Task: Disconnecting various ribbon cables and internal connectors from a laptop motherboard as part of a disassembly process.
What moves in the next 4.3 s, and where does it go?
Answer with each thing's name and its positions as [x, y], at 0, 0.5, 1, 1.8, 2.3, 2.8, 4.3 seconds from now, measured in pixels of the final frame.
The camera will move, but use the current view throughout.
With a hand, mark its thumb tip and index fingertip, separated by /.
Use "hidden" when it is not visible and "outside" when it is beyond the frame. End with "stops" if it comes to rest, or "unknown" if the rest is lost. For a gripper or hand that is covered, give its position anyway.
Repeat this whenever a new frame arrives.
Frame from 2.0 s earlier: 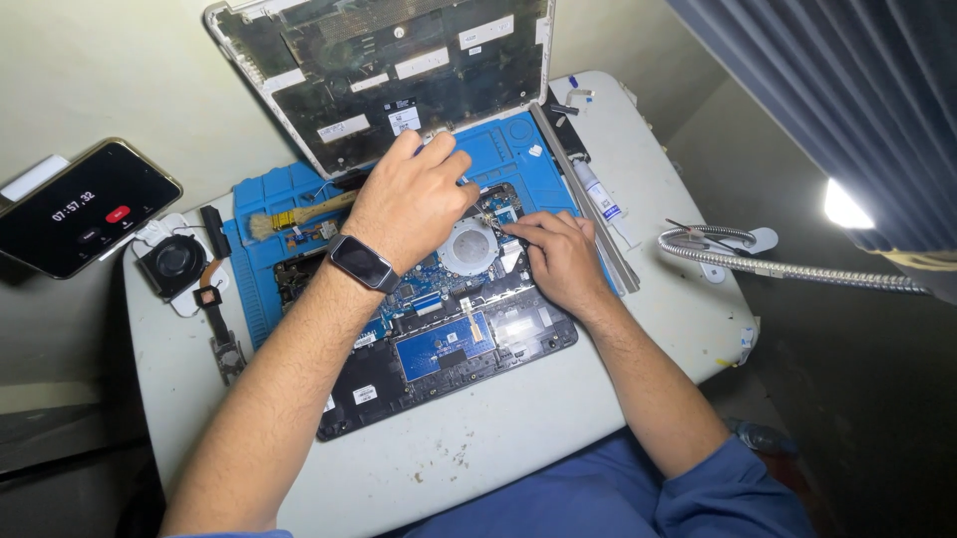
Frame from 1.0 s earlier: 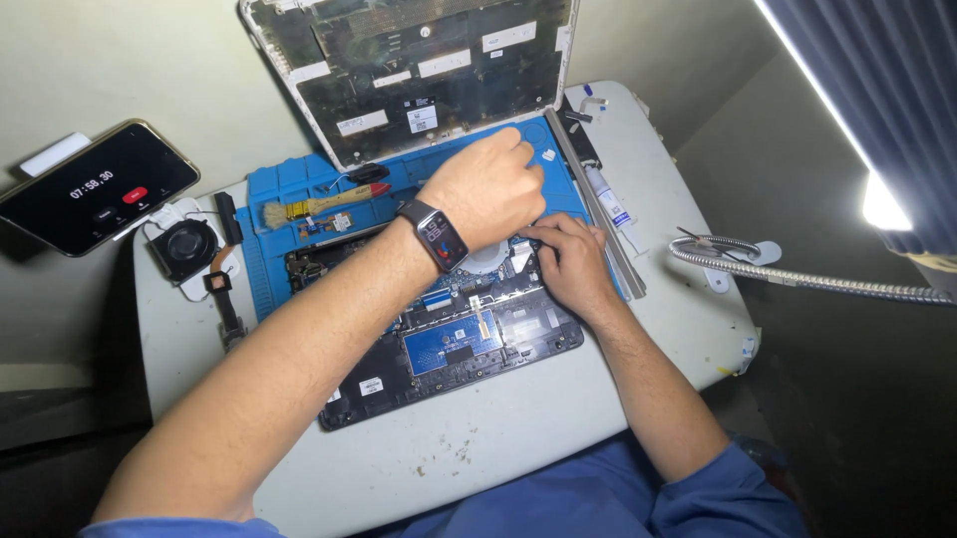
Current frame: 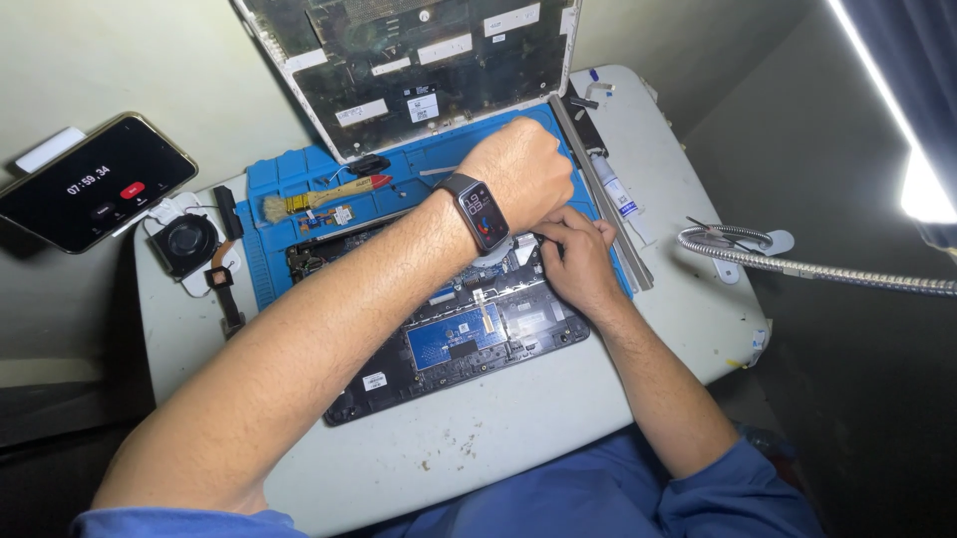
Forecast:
left hand: [540, 181]/[521, 191] [547, 175]/[533, 186] [548, 171]/[535, 186] [550, 167]/[540, 178] [552, 170]/[535, 184] [545, 169]/[529, 183] [553, 171]/[537, 184]

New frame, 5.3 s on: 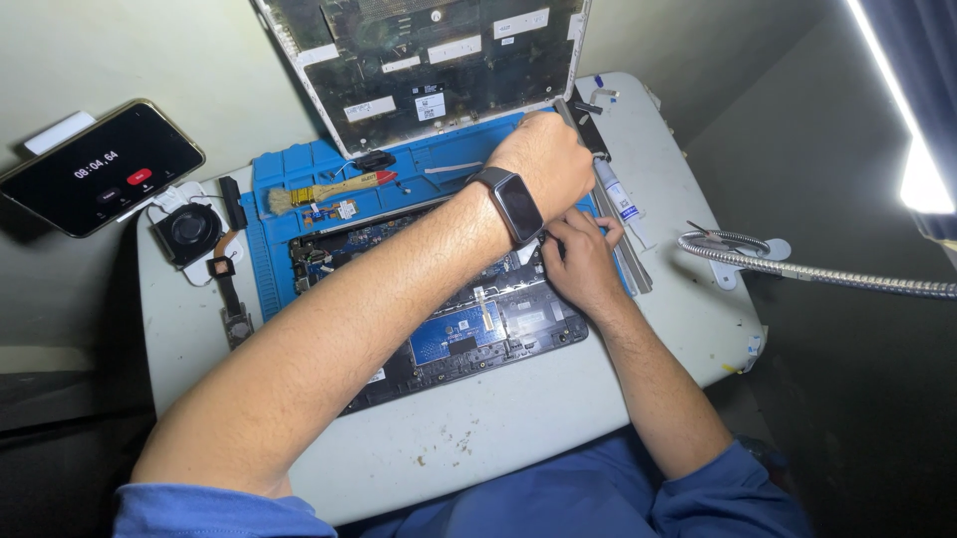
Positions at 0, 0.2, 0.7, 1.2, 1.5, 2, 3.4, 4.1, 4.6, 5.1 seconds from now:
black-handled precision screwdriver: hidden hidden hidden [359, 245] [357, 249] [381, 254] [398, 269] [380, 252] [424, 207] [493, 170]
left hand: [558, 171]/[541, 179] [557, 171]/[541, 181] [476, 172]/[479, 178] [348, 258]/[345, 255] [345, 265]/[349, 258] [368, 269]/[369, 269] [383, 275]/[382, 291] [367, 263]/[367, 265] [417, 203]/[411, 201] [485, 140]/[478, 159]
right hand: [553, 241]/[539, 238] [553, 242]/[540, 242] [572, 221]/[552, 211] [520, 240]/[501, 236] [461, 222]/[455, 195] [468, 219]/[464, 209] [441, 257]/[436, 254] [508, 195]/[502, 187] [531, 200]/[511, 191] [538, 203]/[510, 185]

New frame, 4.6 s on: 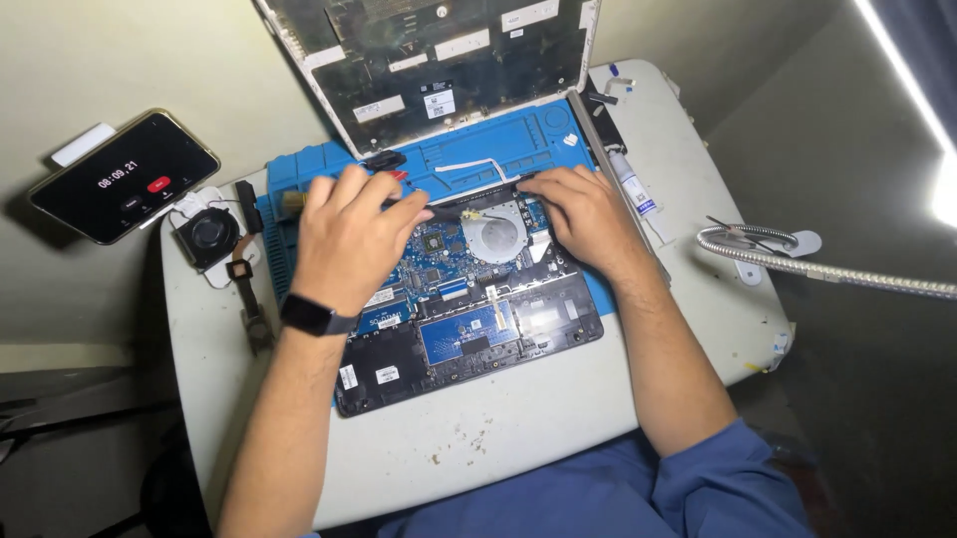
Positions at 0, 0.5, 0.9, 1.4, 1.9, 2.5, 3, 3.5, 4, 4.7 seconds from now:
black-handled precision screwdriver: [434, 208] [504, 167] [510, 161] [513, 161] hidden hidden hidden hidden hidden hidden
left hand: [427, 204]/[420, 203] [496, 136]/[488, 157] [503, 126]/[494, 151] [507, 124]/[494, 150] [512, 127]/[503, 151] [536, 145]/[517, 156] [563, 133]/[534, 149] [548, 126]/[541, 145] [553, 126]/[552, 138] [548, 100]/[546, 115]
right hand: [544, 197]/[524, 188] [552, 199]/[523, 181] [550, 199]/[524, 178] [551, 196]/[524, 180] [550, 197]/[525, 182] [552, 196]/[531, 190] [552, 197]/[542, 207] [552, 196]/[530, 192] [551, 197]/[532, 193] [549, 198]/[533, 184]

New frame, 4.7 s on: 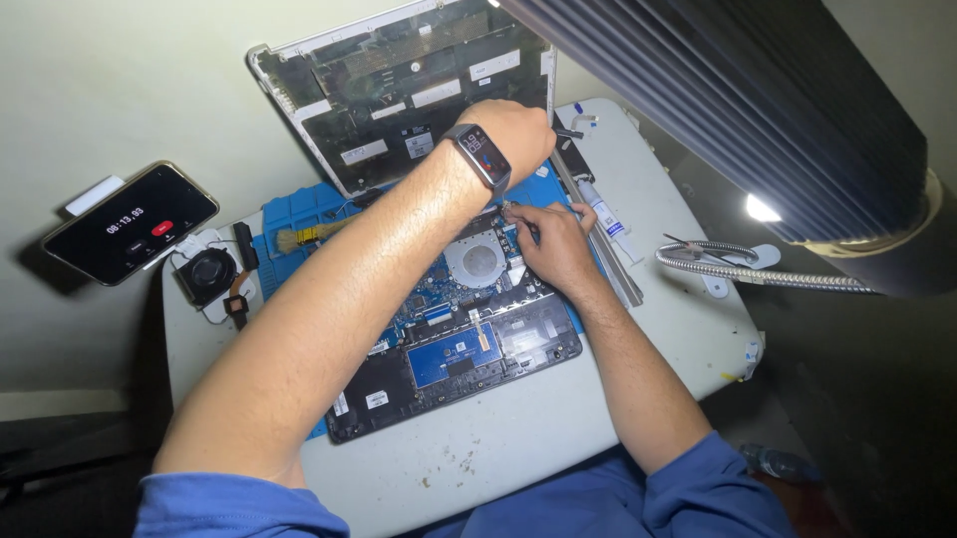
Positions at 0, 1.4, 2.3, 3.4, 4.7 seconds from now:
left hand: [512, 138]/[512, 152] [499, 163]/[503, 163] [514, 158]/[519, 161] [522, 147]/[517, 161] [506, 164]/[514, 168]

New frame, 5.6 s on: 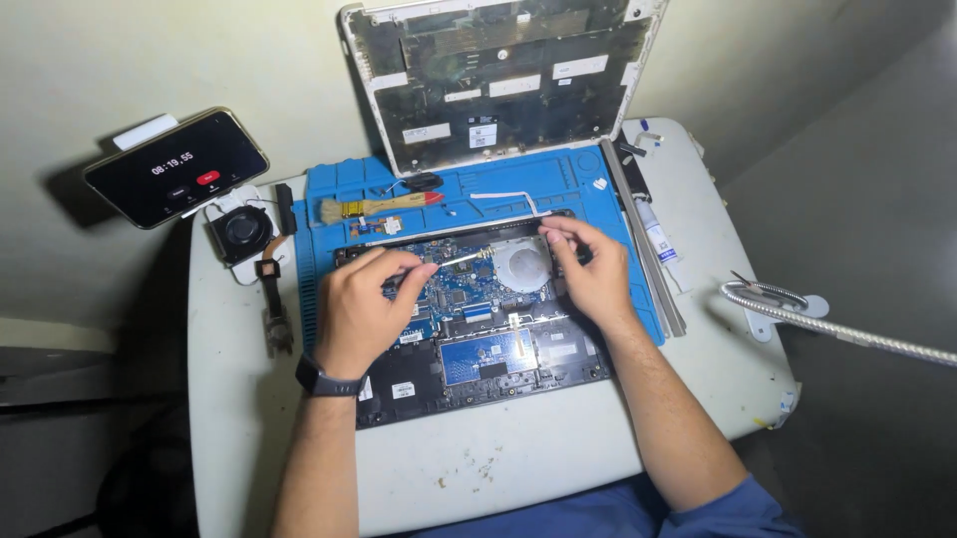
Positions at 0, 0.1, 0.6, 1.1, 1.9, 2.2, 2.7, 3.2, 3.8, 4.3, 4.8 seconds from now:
black-handled precision screwdriver: [447, 263] [433, 275] [432, 285] [439, 291] [449, 297] [451, 297] [448, 297] [453, 298] [384, 242] [356, 247] [300, 248]
left hand: [428, 262]/[422, 270] [412, 276]/[411, 287] [417, 282]/[416, 295] [426, 291]/[427, 303] [437, 295]/[437, 309] [438, 297]/[438, 311] [438, 297]/[438, 311] [441, 301]/[440, 306] [371, 275]/[382, 263] [368, 268]/[358, 274] [329, 263]/[310, 274]
right hand: [551, 234]/[541, 222] [532, 244]/[522, 231] [517, 255]/[517, 243] [522, 251]/[529, 245] [493, 277]/[496, 277] [492, 278]/[494, 277] [495, 276]/[498, 270] [492, 275]/[492, 271] [610, 209]/[623, 196] [586, 233]/[589, 219] [526, 267]/[523, 259]

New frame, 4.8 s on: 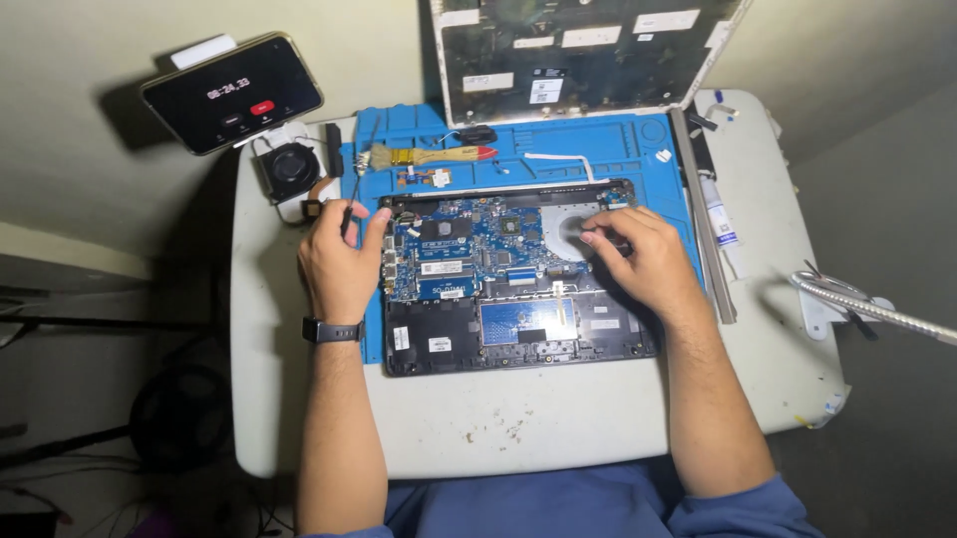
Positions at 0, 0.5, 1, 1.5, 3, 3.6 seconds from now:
black-handled precision screwdriver: [354, 191] [370, 202] [372, 209] [373, 211] [349, 200] [362, 212]
left hand: [383, 211]/[362, 219] [385, 223]/[373, 223] [372, 244]/[376, 248] [371, 238]/[377, 252] [383, 238]/[373, 237] [394, 256]/[389, 259]
right hand: [584, 235]/[583, 226] [545, 286]/[549, 247] [541, 287]/[540, 234] [549, 279]/[547, 237] [553, 270]/[579, 249] [568, 290]/[599, 266]

